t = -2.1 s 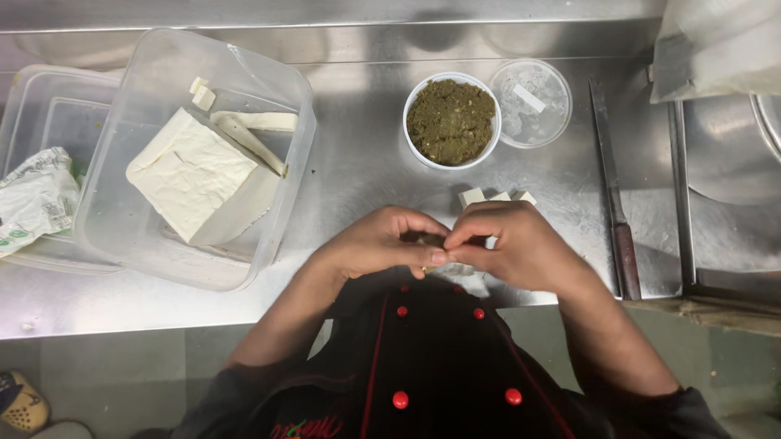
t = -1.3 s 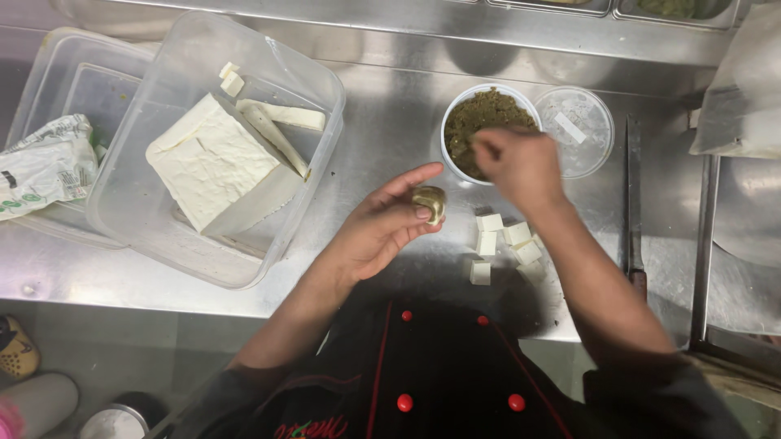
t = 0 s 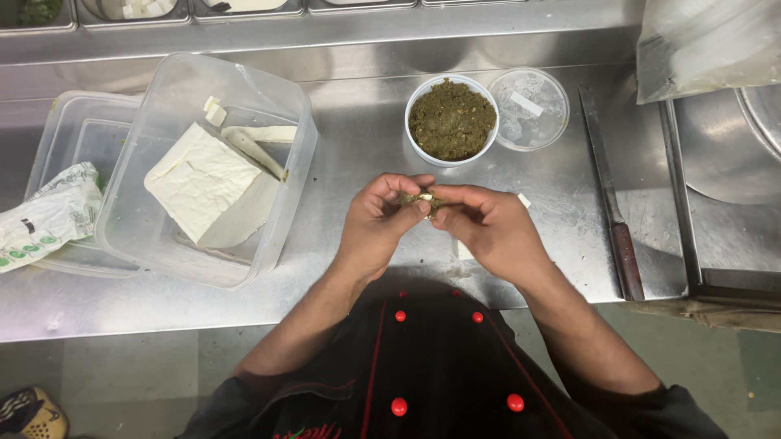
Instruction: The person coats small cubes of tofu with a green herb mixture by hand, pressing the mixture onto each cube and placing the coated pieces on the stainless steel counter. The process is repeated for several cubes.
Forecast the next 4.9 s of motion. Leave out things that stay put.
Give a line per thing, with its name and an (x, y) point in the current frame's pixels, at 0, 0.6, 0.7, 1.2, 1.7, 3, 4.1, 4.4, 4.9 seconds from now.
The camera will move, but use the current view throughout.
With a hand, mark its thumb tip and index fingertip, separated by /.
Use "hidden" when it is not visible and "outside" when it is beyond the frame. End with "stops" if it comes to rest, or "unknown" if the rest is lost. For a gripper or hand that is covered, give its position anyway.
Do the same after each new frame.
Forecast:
herb-coated tofu cube: (426, 204) (430, 207) (426, 206) (428, 200) (426, 190) (433, 200) (447, 204) (439, 206) (438, 213)
left hand: (424, 205)/(418, 192) (440, 229)/(440, 192) (439, 216)/(436, 194) (424, 202)/(426, 178) (409, 181)/(422, 169) (444, 215)/(448, 195) (431, 197)/(454, 201) (431, 206)/(453, 203) (432, 220)/(452, 212)
right hand: (438, 213)/(429, 193) (456, 214)/(439, 194) (446, 221)/(438, 196) (450, 208)/(444, 190) (440, 199)/(437, 187) (453, 202)/(449, 192) (442, 224)/(451, 189) (457, 226)/(448, 198) (466, 215)/(448, 204)

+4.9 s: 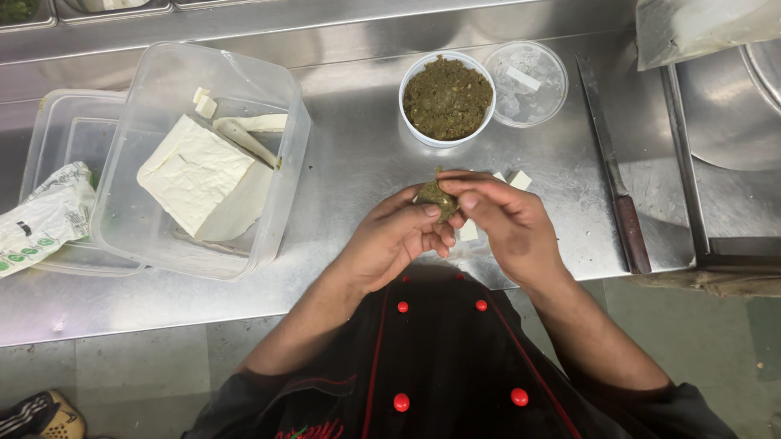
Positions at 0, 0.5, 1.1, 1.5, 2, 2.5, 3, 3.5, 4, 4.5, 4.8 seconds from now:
herb-coated tofu cube: (436, 201) (366, 212) (375, 196) (501, 204) (449, 183) (429, 191) (438, 199) (447, 208) (449, 210) (437, 201) (444, 207)
left hand: (430, 209)/(451, 199) (352, 227)/(373, 213) (372, 182)/(395, 174) (486, 204)/(493, 173) (423, 177)/(441, 161) (411, 184)/(418, 179) (427, 205)/(433, 183) (429, 207)/(437, 182) (437, 211)/(444, 192) (424, 196)/(437, 173) (431, 210)/(438, 190)
right hand: (465, 201)/(446, 191) (393, 233)/(387, 221) (399, 223)/(400, 203) (529, 230)/(531, 181) (472, 207)/(486, 146) (448, 187)/(433, 174) (448, 211)/(435, 175) (475, 196)/(448, 186) (466, 208)/(452, 189) (455, 218)/(445, 178) (459, 205)/(440, 186)

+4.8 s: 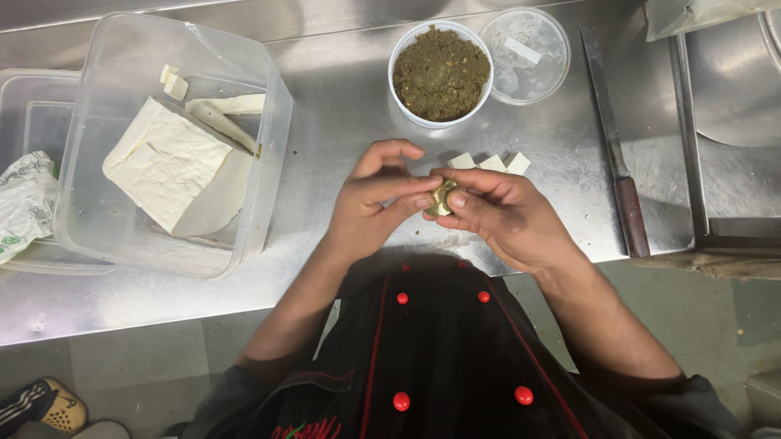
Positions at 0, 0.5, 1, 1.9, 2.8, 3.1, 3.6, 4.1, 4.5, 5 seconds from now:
herb-coated tofu cube: (442, 199) (443, 202) (419, 194) (390, 162) (412, 171) (423, 168) (430, 172) (435, 181) stops
left hand: (429, 202)/(437, 181) (434, 205)/(441, 186) (408, 210)/(416, 170) (366, 170)/(385, 145) (420, 187)/(413, 152) (424, 179)/(425, 155) (428, 176)/(434, 157) (433, 181)/(440, 162) (432, 176)/(445, 160) (441, 185)/(448, 163)
right hand: (458, 197)/(437, 175) (454, 195)/(436, 183) (450, 163)/(430, 158) (465, 94)/(464, 83) (442, 183)/(432, 169) (443, 185)/(441, 173) (448, 197)/(447, 171) (449, 192)/(449, 172) (486, 190)/(472, 168) (464, 194)/(458, 177)

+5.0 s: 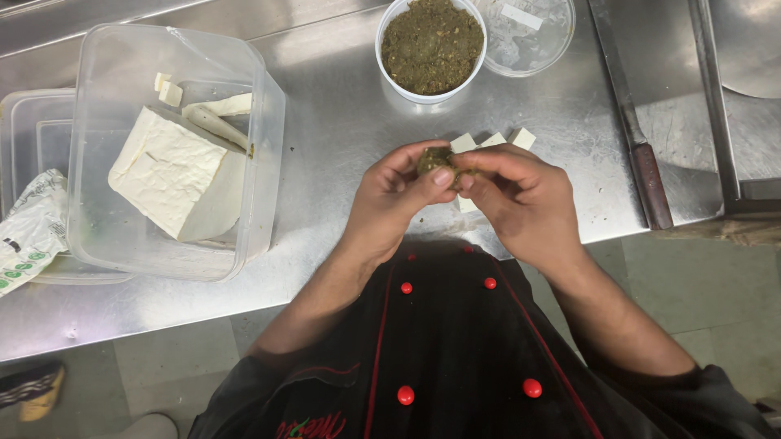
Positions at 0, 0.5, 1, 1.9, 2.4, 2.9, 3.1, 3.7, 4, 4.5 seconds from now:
herb-coated tofu cube: (438, 166) (437, 172) (441, 188) (445, 183) (456, 181) (454, 182) (456, 171) (457, 166) (450, 174) (453, 177)
left hand: (439, 171)/(447, 145) (420, 160)/(455, 153) (431, 173)/(463, 182) (434, 188)/(434, 167) (444, 194)/(442, 169) (439, 195)/(442, 166) (423, 180)/(430, 154) (448, 196)/(449, 158) (453, 202)/(458, 177) (448, 201)/(454, 176)
right hand: (463, 179)/(456, 161) (465, 189)/(464, 169) (452, 189)/(457, 166) (477, 171)/(436, 156) (471, 170)/(442, 158) (473, 182)/(441, 161) (475, 173)/(444, 152) (481, 157)/(444, 161) (483, 165)/(444, 183) (476, 184)/(443, 179)

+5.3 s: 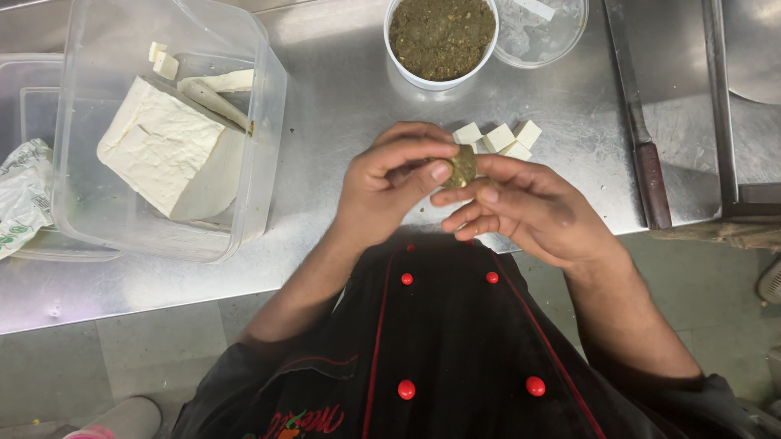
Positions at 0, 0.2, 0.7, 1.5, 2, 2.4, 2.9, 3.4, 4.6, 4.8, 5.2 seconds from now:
herb-coated tofu cube: (460, 166) (462, 163) (459, 170) (469, 192) (466, 189) (465, 171) (467, 185) (463, 179) (469, 188) (466, 184) (464, 179)
left hand: (444, 171)/(454, 149) (440, 168)/(449, 144) (447, 175)/(452, 146) (458, 207)/(465, 179) (456, 205)/(466, 182) (451, 187)/(456, 151) (455, 195)/(457, 177) (449, 195)/(454, 163) (450, 209)/(463, 165) (455, 202)/(463, 162) (454, 186)/(455, 164)
right hand: (490, 187)/(457, 171) (481, 175)/(459, 157) (478, 165)/(450, 148) (477, 197)/(450, 177) (478, 195)/(448, 171) (471, 193)/(455, 155) (480, 185)/(461, 160) (491, 173)/(461, 157) (481, 199)/(458, 173) (474, 203)/(460, 164) (490, 177)/(465, 154)

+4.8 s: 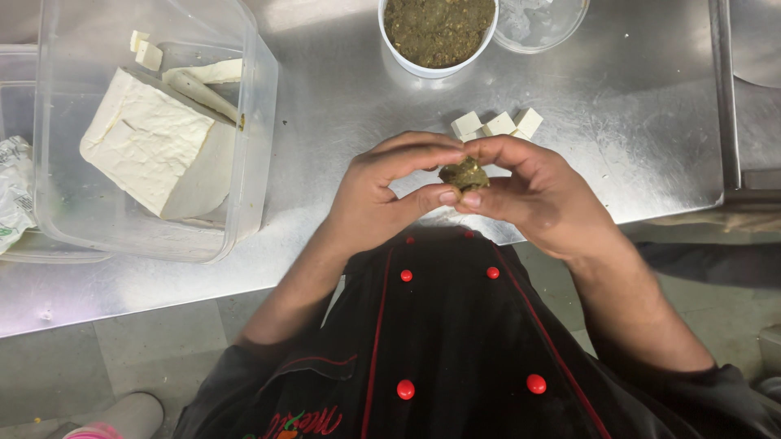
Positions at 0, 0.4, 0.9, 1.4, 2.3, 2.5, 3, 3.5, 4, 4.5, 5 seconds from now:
herb-coated tofu cube: (464, 177) (461, 172) (470, 183) (466, 172) (465, 174) (462, 168) (458, 178) (464, 184) (425, 164) (374, 152) (353, 150)
left hand: (452, 197)/(460, 155) (451, 180)/(451, 157) (457, 194)/(460, 175) (444, 192)/(462, 168) (449, 190)/(456, 166) (439, 179)/(452, 156) (445, 194)/(457, 174) (453, 199)/(465, 182) (432, 187)/(421, 132) (384, 166)/(369, 129) (372, 166)/(347, 122)
right hand: (472, 197)/(456, 156) (488, 170)/(462, 145) (478, 179)/(454, 158) (484, 186)/(454, 161) (485, 202)/(454, 165) (481, 193)/(452, 151) (468, 194)/(446, 159) (472, 194)/(453, 170) (507, 176)/(504, 122) (464, 15)/(472, 4) (444, 36)/(448, 29)

